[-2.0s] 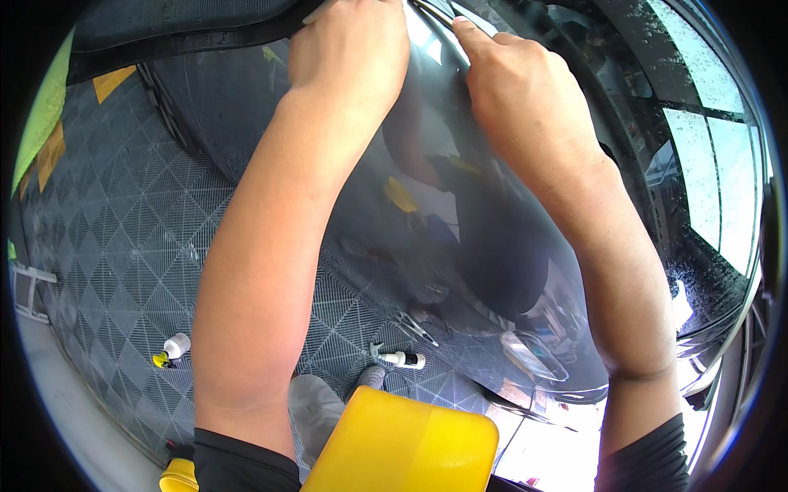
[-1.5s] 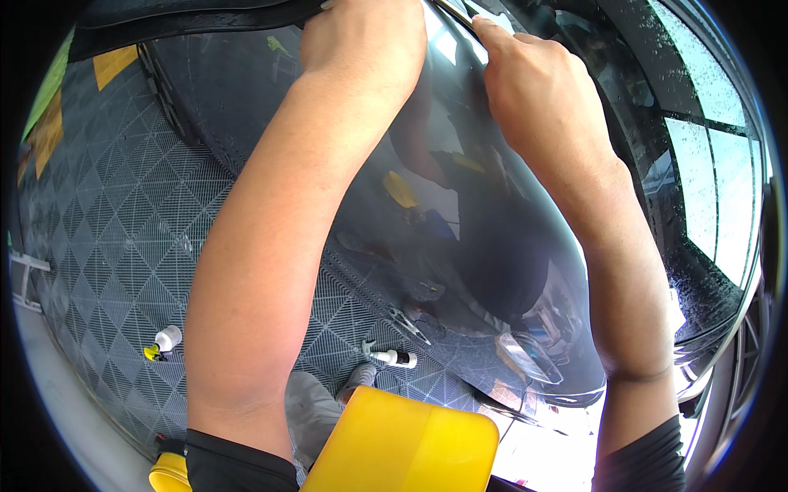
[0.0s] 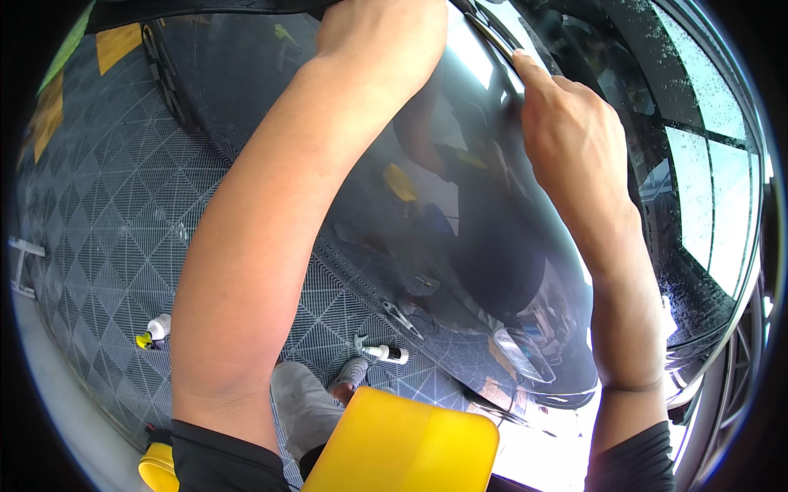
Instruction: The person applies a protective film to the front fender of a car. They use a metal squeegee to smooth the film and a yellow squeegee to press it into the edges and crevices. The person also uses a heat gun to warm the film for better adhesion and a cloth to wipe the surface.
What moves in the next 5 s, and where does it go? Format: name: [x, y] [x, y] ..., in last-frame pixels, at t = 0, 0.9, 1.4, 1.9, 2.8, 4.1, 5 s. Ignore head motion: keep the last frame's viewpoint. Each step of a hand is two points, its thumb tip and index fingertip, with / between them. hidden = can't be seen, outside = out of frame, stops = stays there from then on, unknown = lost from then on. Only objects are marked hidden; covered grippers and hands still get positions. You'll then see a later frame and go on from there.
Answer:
slim metal utility knife: [494, 39] [543, 98] [555, 120] [576, 163] [603, 214] [618, 279] [623, 320]
strip of clear excess film: hidden hidden hidden hidden [605, 195] [630, 280] [632, 319]
left hand: outside [433, 6]/outside [482, 44]/[480, 30] [515, 107]/[532, 86] [570, 187]/[582, 163] [602, 266]/[609, 253] [610, 296]/[616, 284]
right hand: [540, 101]/[528, 67] [576, 168]/[566, 123] [587, 184]/[576, 138] [599, 226]/[594, 186] [612, 261]/[613, 234] [623, 314]/[627, 294] [625, 348]/[629, 334]

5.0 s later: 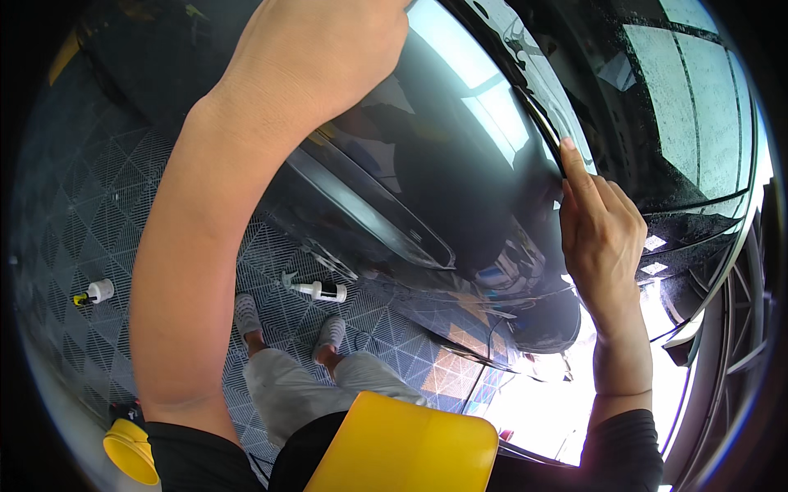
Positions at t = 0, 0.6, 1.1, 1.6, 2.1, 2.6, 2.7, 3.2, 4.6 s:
slim metal utility knife: [543, 122] [558, 151] [579, 199] [586, 225] [587, 233] [588, 240] [586, 240] [592, 238] [592, 230]
strip of clear excess film: [523, 61] [568, 125] [595, 191] [600, 235] [605, 251] [602, 257] [599, 257] [608, 256] [607, 238]
left hand: outside [509, 99]/[504, 84] [547, 171]/[559, 146] [540, 201]/[563, 186] [563, 235]/[581, 222] [551, 227]/[573, 216] [547, 224]/[569, 213] [546, 219]/[574, 209] [565, 222]/[593, 216]
right hand: [575, 189]/[562, 138] [583, 210]/[579, 169] [594, 251]/[593, 220] [595, 271]/[596, 244] [597, 276]/[598, 254] [598, 276]/[598, 257] [598, 274]/[597, 257] [600, 280]/[602, 262] [607, 265]/[607, 246]

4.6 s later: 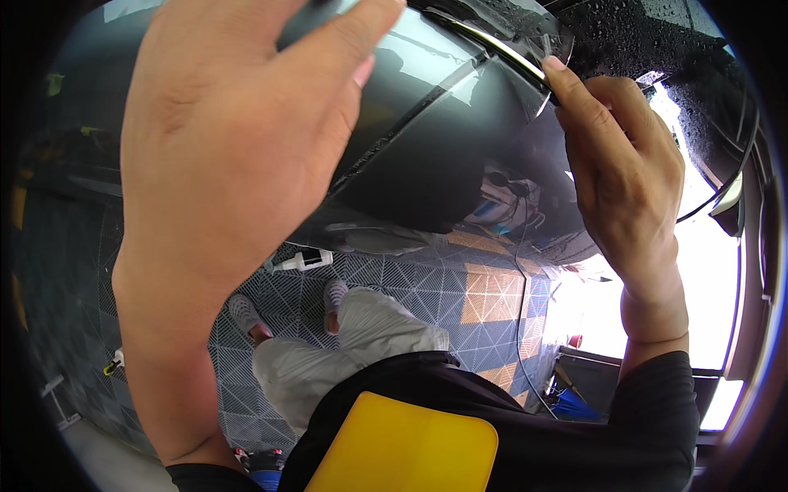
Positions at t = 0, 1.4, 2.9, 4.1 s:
slim metal utility knife: [500, 47] [522, 56] [487, 97] [576, 169]
strip of clear excess film: [492, 21] [507, 9] [464, 59] [476, 41]
left hand: [329, 46]/outside [313, 20]/outside [431, 23]/[431, 19] [453, 30]/[462, 21]
right hand: [577, 109]/[547, 63] [588, 114]/[568, 74] [487, 165]/[508, 111] [543, 217]/[574, 195]

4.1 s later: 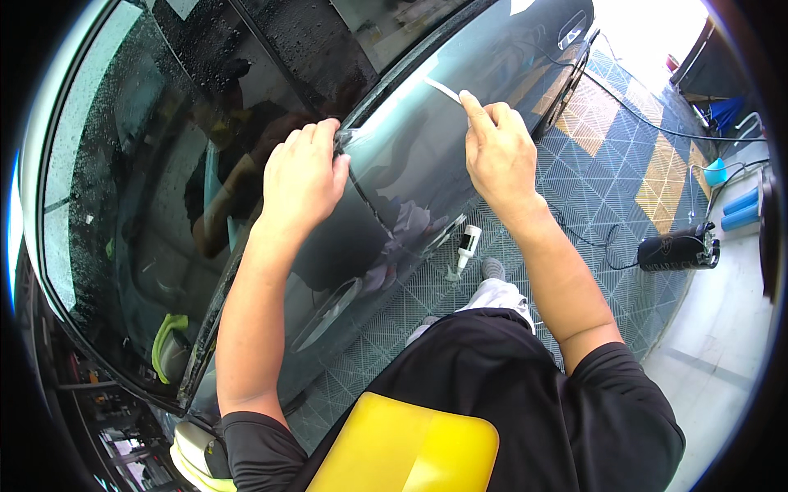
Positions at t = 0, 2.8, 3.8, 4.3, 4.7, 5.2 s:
slim metal utility knife: [445, 90] hidden [294, 387] hidden hidden hidden
yellow-green microfiber cloth: [192, 469] [192, 469] [192, 469] outside [295, 486] [342, 457]
left hand: [338, 150]/[333, 143] [220, 396]/[206, 396] outside outside outside/[261, 481] [345, 461]/[341, 456]

